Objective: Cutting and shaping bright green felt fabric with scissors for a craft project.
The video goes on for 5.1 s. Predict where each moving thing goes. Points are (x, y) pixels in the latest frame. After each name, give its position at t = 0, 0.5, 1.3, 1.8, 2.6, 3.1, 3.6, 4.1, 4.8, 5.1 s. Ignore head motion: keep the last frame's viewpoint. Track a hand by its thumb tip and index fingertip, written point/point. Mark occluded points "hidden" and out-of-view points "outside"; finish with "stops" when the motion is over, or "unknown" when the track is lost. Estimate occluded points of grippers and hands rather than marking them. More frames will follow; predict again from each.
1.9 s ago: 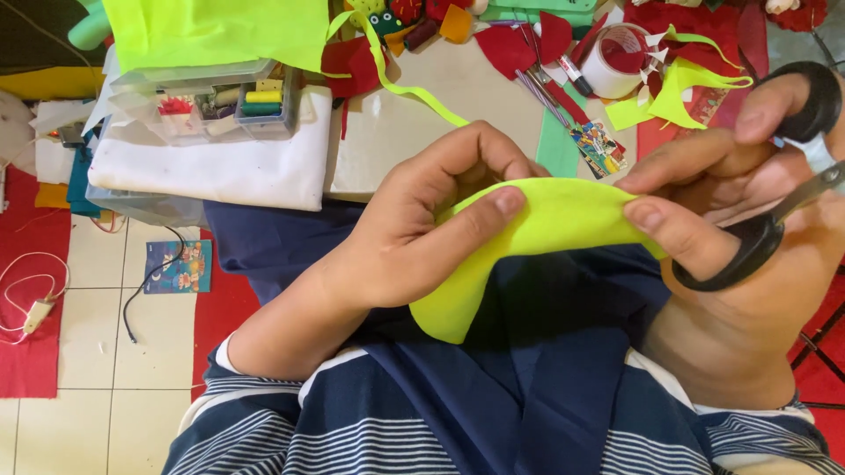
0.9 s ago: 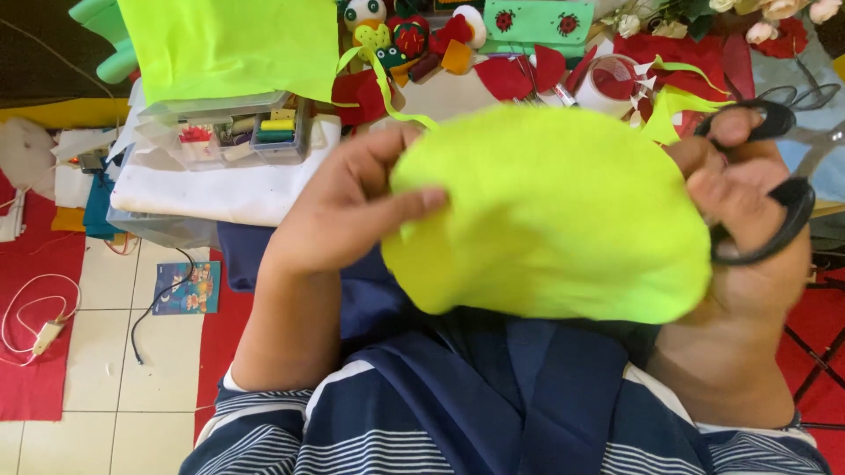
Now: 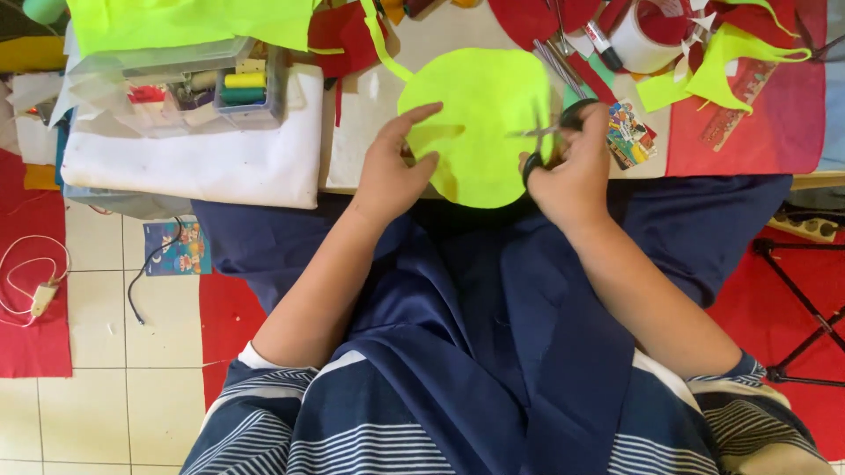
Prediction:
bright green felt oval: (475, 125) (472, 104) (560, 212) (506, 163) (487, 223) (519, 282) (551, 317) (578, 312) (645, 288) (527, 311)
black-handled scissors: (551, 132) (577, 161) (748, 194) (630, 172) (619, 274) (659, 334) (683, 409) (694, 427) (685, 448) (724, 318)
left hand: (429, 159)/(432, 100) (454, 141)/(448, 133) (479, 233)/(406, 198) (455, 181)/(409, 105) (503, 205)/(365, 6) (467, 290)/(448, 192) (445, 346)/(409, 335) (453, 354)/(393, 308) (449, 360)/(395, 352) (520, 291)/(470, 191)
right hand: (522, 152)/(569, 112) (491, 178)/(559, 146) (602, 197)/(692, 140) (566, 230)/(635, 126) (564, 285)/(629, 232) (588, 313)/(685, 309) (606, 337)/(714, 367) (655, 306)/(774, 365) (667, 320)/(731, 434) (587, 321)/(707, 265)

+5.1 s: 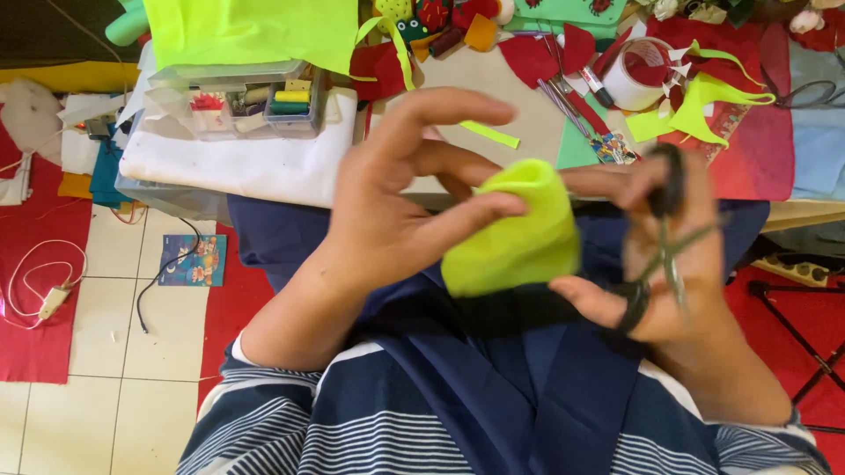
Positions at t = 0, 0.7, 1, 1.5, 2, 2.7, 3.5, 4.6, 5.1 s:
bright green felt oval: (515, 235) (629, 188) (615, 205) (611, 232) (602, 246) (600, 312) (587, 298) (588, 148) (642, 160)
black-handled scissors: (661, 244) (740, 195) (787, 189) outside outside outside outside outside outside
left hand: (508, 205)/(474, 119) (539, 235)/(504, 164) (541, 234)/(525, 164) (533, 241)/(524, 181) (528, 248)/(526, 190) (614, 300)/(619, 253) (559, 212)/(566, 198) (497, 109)/(499, 79) (604, 266)/(614, 145)
right hand: (565, 266)/(643, 201) (621, 209)/(686, 141) (682, 186)/(735, 122) (730, 192)/(841, 182) (711, 209)/(732, 214) (660, 242)/(760, 189) (703, 239)/(825, 190) (761, 154)/outside (693, 174)/(805, 134)

